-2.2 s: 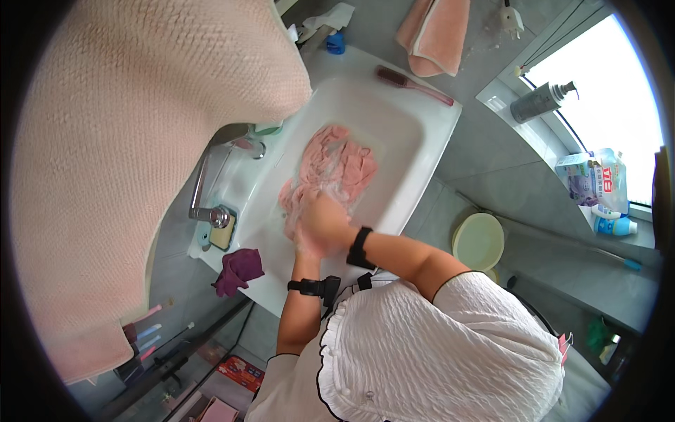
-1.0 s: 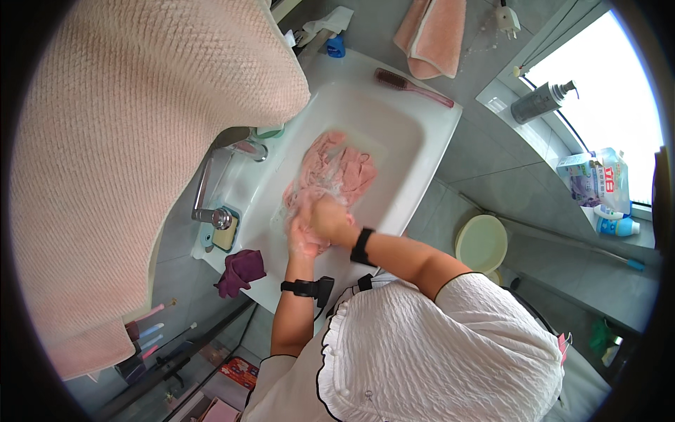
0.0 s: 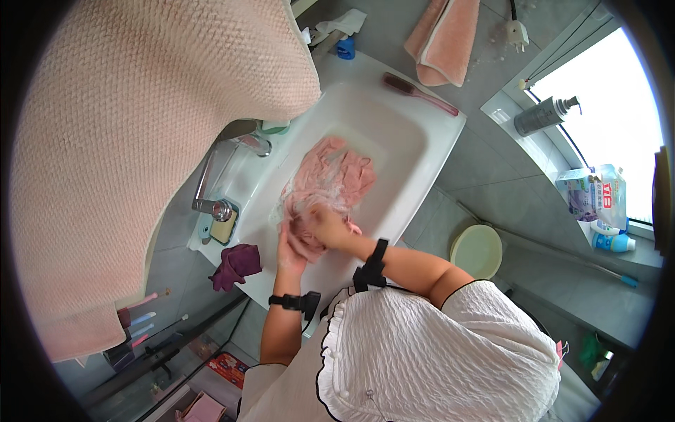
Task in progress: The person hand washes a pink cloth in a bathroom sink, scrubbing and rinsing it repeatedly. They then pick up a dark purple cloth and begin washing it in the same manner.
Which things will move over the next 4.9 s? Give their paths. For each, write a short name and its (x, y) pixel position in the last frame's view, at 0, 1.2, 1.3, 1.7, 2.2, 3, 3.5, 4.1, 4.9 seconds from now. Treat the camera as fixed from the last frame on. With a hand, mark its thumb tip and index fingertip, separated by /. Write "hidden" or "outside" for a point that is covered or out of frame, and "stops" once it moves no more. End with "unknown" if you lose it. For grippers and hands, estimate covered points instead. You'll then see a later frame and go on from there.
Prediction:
wet pink cloth: (328, 188) (300, 236) (293, 237) (270, 259) (296, 236) (331, 205) (323, 200) (326, 185) (324, 190)
left hand: (285, 225)/(295, 216) (234, 246)/(228, 235) (214, 256)/(208, 242) (156, 293)/(148, 275) (208, 281)/(205, 271) (315, 231)/(302, 221) (263, 228)/(274, 213) (301, 204)/(314, 194) (297, 213)/(311, 209)
right hand: (304, 234)/(304, 223) (325, 173)/(329, 164) (336, 146)/(337, 138) (329, 72)/(335, 64) (336, 88)/(336, 86) (368, 213)/(357, 216) (362, 188)/(359, 182) (309, 218)/(314, 211) (301, 228)/(305, 224)

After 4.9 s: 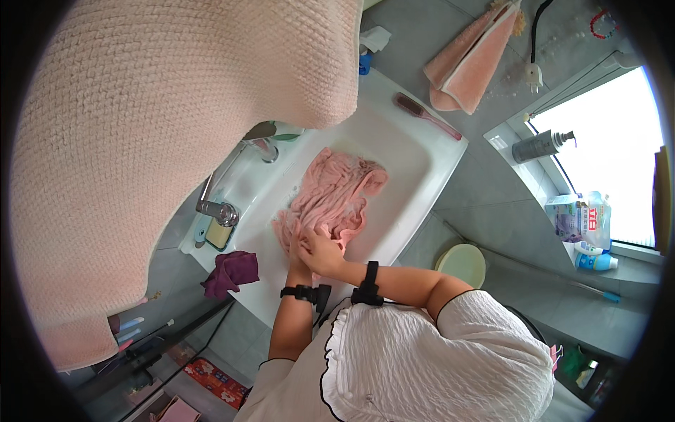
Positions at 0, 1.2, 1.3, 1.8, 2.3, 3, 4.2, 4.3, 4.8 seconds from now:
left hand: (302, 221)/(316, 218) (312, 220)/(321, 210) (322, 221)/(331, 210) (303, 214)/(315, 212) (328, 230)/(320, 215) (290, 213)/(301, 207) (320, 212)/(328, 208) (310, 218)/(322, 218) (297, 220)/(309, 217)
right hand: (305, 236)/(309, 233) (311, 223)/(315, 215) (320, 210)/(325, 203) (307, 229)/(310, 226) (309, 229)/(313, 224) (321, 222)/(325, 221) (314, 220)/(318, 214) (300, 234)/(304, 226) (298, 245)/(301, 239)

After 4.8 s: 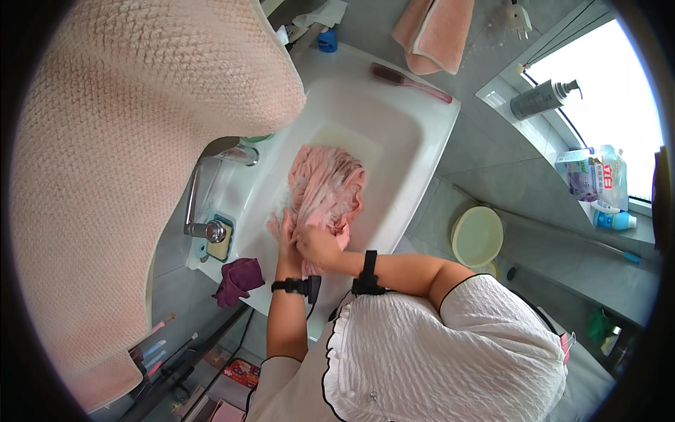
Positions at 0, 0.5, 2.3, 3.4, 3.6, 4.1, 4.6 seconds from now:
wet pink cloth: (324, 196) (327, 183) (318, 207) (317, 209) (324, 193) (320, 189) (314, 211)
left hand: (293, 216)/(305, 211) (306, 207)/(322, 199) (289, 218)/(303, 216) (286, 213)/(304, 203) (297, 211)/(313, 204) (313, 218)/(327, 212) (275, 216)/(284, 203)
right hand: (297, 242)/(299, 235) (308, 212)/(316, 203) (315, 209)/(318, 208) (321, 205)/(328, 192) (304, 222)/(309, 209) (306, 216)/(313, 203) (325, 200)/(327, 200)

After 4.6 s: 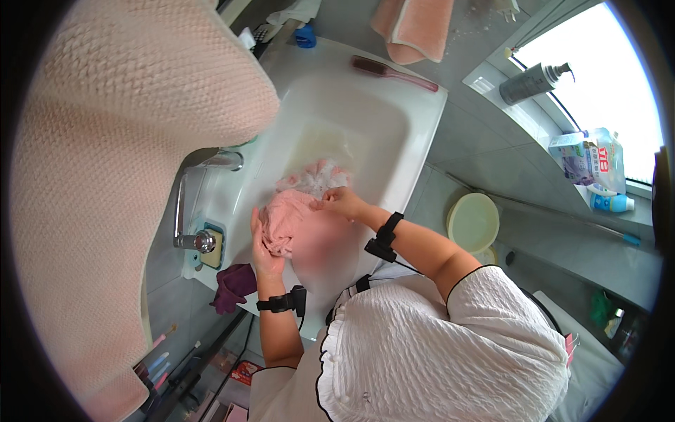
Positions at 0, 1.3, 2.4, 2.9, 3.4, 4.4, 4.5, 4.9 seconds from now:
wet pink cloth: (301, 214) (305, 207) (307, 217) (314, 203) (312, 192) (265, 273) (250, 299) (284, 267)
left hand: (262, 223)/(270, 209) (268, 224)/(283, 217) (276, 233)/(274, 219) (280, 213)/(298, 203) (285, 216)/(301, 208) (163, 331)/(158, 319) (135, 362)/(127, 342) (208, 319)/(199, 297)
right hand: (310, 202)/(313, 201) (292, 218)/(297, 205) (308, 221)/(309, 211) (285, 230)/(287, 209) (296, 219)/(298, 204) (295, 84)/(313, 71) (281, 54)/(303, 40) (288, 112)/(309, 83)

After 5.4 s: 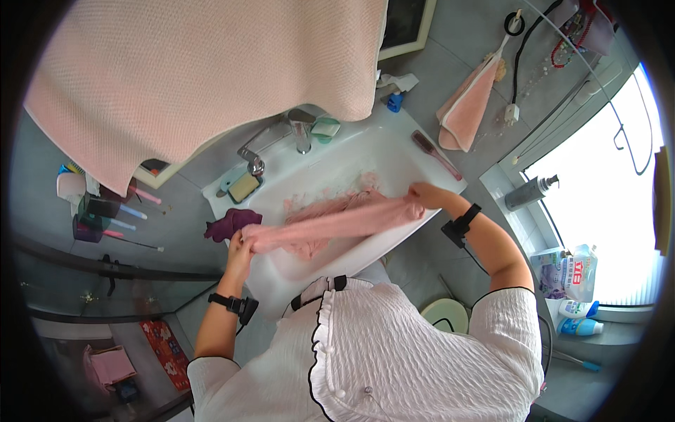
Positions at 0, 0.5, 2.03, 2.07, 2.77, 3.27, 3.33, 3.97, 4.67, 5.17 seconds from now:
wet pink cloth: (333, 222) (319, 232) (346, 225) (365, 197) (313, 220) (342, 217) (343, 214) (338, 202) (335, 210) (339, 202)
left hand: (252, 239)/(251, 231) (250, 234)/(253, 230) (321, 204)/(311, 190) (315, 206)/(308, 193) (258, 221)/(261, 210) (317, 259)/(306, 251) (323, 250)/(311, 241) (335, 227)/(333, 225) (310, 198)/(312, 192) (325, 199)/(328, 199)
right hand: (404, 198)/(407, 198) (393, 194)/(398, 180) (309, 190)/(304, 183) (313, 197)/(308, 187) (336, 224)/(337, 216) (395, 216)/(384, 208) (394, 218)/(385, 212) (332, 213)/(329, 221) (359, 200)/(359, 192) (305, 202)/(309, 198)

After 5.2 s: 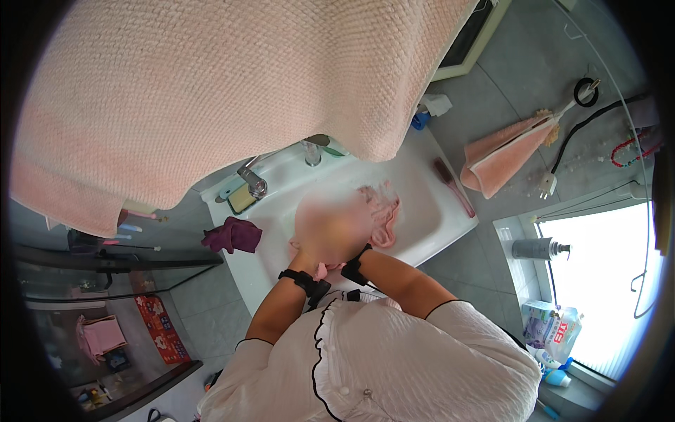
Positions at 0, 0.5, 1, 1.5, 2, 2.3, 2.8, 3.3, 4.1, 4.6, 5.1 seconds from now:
left hand: (332, 217)/(335, 216) (335, 219)/(336, 217) (332, 214)/(331, 209) (322, 233)/(323, 224) (335, 223)/(333, 211) (333, 222)/(338, 223) (327, 218)/(334, 219) (313, 214)/(311, 212) (316, 218)/(324, 214) (330, 224)/(339, 226) (326, 222)/(333, 220)
right hand: (310, 223)/(316, 216) (313, 233)/(317, 225) (339, 221)/(338, 217) (368, 195)/(366, 194) (326, 232)/(327, 218) (329, 226)/(332, 224) (323, 230)/(330, 227) (346, 246)/(348, 240) (323, 245)/(322, 238) (327, 235)/(329, 225) (323, 232)/(326, 224)

